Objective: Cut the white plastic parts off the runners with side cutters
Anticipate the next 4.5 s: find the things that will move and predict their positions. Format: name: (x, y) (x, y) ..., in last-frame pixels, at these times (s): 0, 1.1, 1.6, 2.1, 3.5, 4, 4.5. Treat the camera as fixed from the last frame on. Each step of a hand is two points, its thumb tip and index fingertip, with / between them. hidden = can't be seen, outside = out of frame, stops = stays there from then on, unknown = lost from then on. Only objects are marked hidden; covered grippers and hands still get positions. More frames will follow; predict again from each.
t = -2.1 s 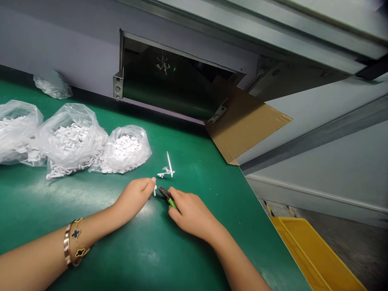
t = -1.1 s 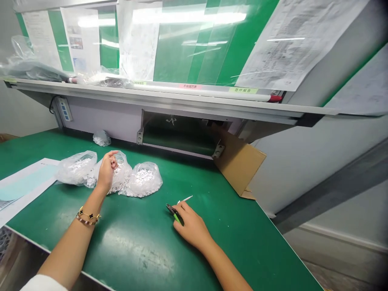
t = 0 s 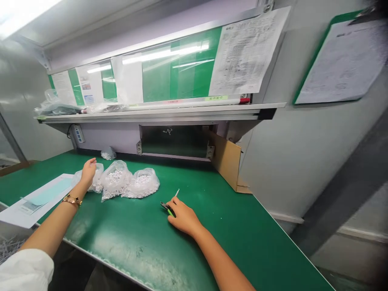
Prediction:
green-handled side cutters: (168, 209) (149, 235) (150, 226) (159, 211) (171, 202) (172, 201) (175, 203)
white plastic runner: (176, 195) (145, 223) hidden hidden hidden hidden hidden
left hand: (98, 159)/(97, 157) (145, 238)/(143, 243) unknown
right hand: (172, 216)/(166, 209) (151, 245)/(144, 240) (153, 234)/(148, 228) (156, 215)/(155, 211) (166, 205)/(166, 203) (167, 204)/(167, 202) (170, 204)/(170, 203)

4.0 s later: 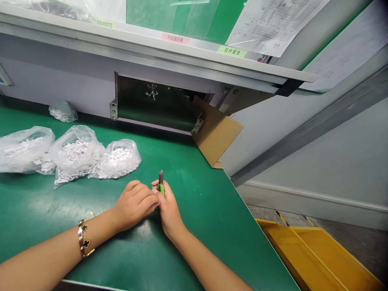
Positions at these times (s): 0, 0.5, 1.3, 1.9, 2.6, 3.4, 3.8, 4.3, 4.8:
green-handled side cutters: (161, 185) (164, 186) (153, 190) (157, 187) (158, 186) (157, 187) (157, 187) (156, 188) (159, 186)
left hand: (155, 200)/(155, 202) (155, 201)/(156, 204) (153, 199)/(154, 203) (153, 201)/(154, 203) (152, 200)/(154, 204) (152, 200)/(155, 205) (152, 200)/(151, 206) (155, 204)/(150, 209) (151, 196)/(151, 196)
right hand: (154, 190)/(154, 186) (157, 188)/(157, 186) (159, 194)/(152, 190) (153, 197)/(154, 189) (153, 200)/(154, 189) (153, 199)/(155, 189) (157, 197)/(156, 189) (161, 198)/(155, 190) (153, 196)/(155, 188)

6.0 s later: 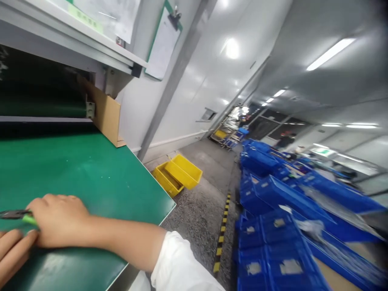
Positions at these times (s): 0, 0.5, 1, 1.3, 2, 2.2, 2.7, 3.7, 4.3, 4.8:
green-handled side cutters: (24, 217) (37, 215) (39, 216) (39, 212) (46, 202) (45, 205) (41, 212) (47, 200) (43, 206) (47, 203)
right hand: (25, 237)/(35, 214) (39, 226)/(40, 213) (49, 217)/(40, 217) (40, 223)/(36, 217) (44, 214)/(40, 206) (49, 212)/(41, 208) (49, 213)/(38, 213) (37, 217)/(37, 206) (50, 215)/(35, 210) (49, 218)/(39, 210)

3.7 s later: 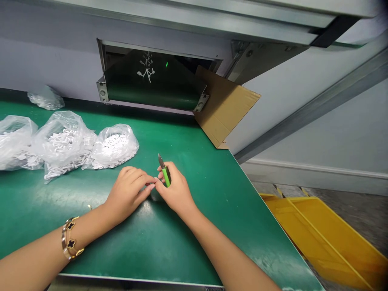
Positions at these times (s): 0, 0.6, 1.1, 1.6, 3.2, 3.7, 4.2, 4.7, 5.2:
green-handled side cutters: (164, 171) (160, 174) (160, 173) (160, 173) hidden hidden (152, 180) (144, 90) (145, 90)

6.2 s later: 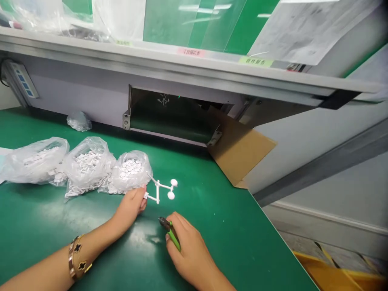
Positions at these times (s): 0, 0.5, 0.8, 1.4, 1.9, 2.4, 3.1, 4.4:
green-handled side cutters: (170, 231) (167, 236) (168, 238) (170, 240) (168, 235) (179, 234) (181, 234) (186, 226)
white plastic runner with discs: (158, 187) (169, 207) (169, 207) (170, 212) (167, 209) (167, 209) (167, 209) (162, 244)
small white plastic clip: hidden hidden hidden hidden (155, 216) (161, 229) (162, 232) hidden
left hand: (146, 185)/(140, 206) (154, 201)/(146, 224) (154, 201)/(147, 225) (156, 204)/(148, 226) (157, 204)/(147, 224) (163, 213)/(153, 237) (164, 216)/(152, 239) (159, 206)/(151, 223)
right hand: (172, 237)/(167, 234) (169, 236)/(167, 228) (169, 238)/(166, 228) (173, 240)/(170, 236) (174, 244)/(173, 243) (165, 228)/(164, 233) (163, 230)/(164, 235) (176, 227)/(175, 222)

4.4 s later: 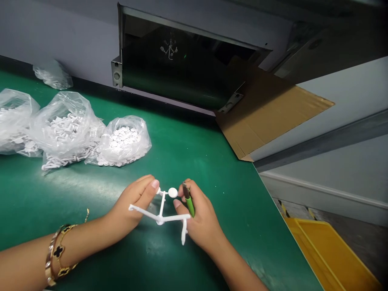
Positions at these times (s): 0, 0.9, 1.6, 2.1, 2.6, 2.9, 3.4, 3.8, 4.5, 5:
green-handled side cutters: (189, 201) (173, 213) (209, 191) (179, 200) (190, 219) (199, 202) (167, 209) (169, 211) (175, 204) (167, 205)
white plastic runner with discs: (160, 219) (156, 225) (173, 213) (176, 191) (175, 196) (174, 183) (174, 179) (176, 183) (161, 191) (161, 191)
white plastic disc part: hidden hidden (153, 182) (143, 181) hidden hidden hidden hidden hidden hidden
left hand: (158, 182)/(148, 199) (158, 182)/(151, 202) (151, 176)/(149, 190) (146, 172)/(153, 178) (162, 184)/(152, 201) (159, 183)/(153, 202) (158, 178)/(151, 201) (159, 181)/(153, 204) (146, 165)/(142, 182) (95, 116)/(100, 120)
right hand: (176, 201)/(176, 197) (172, 209)/(176, 214) (195, 188)/(190, 187) (178, 203)/(176, 206) (190, 210)/(180, 209) (190, 197)/(189, 194) (164, 212)/(171, 208) (169, 210)/(172, 211) (171, 210)/(180, 211) (168, 212)/(174, 213)

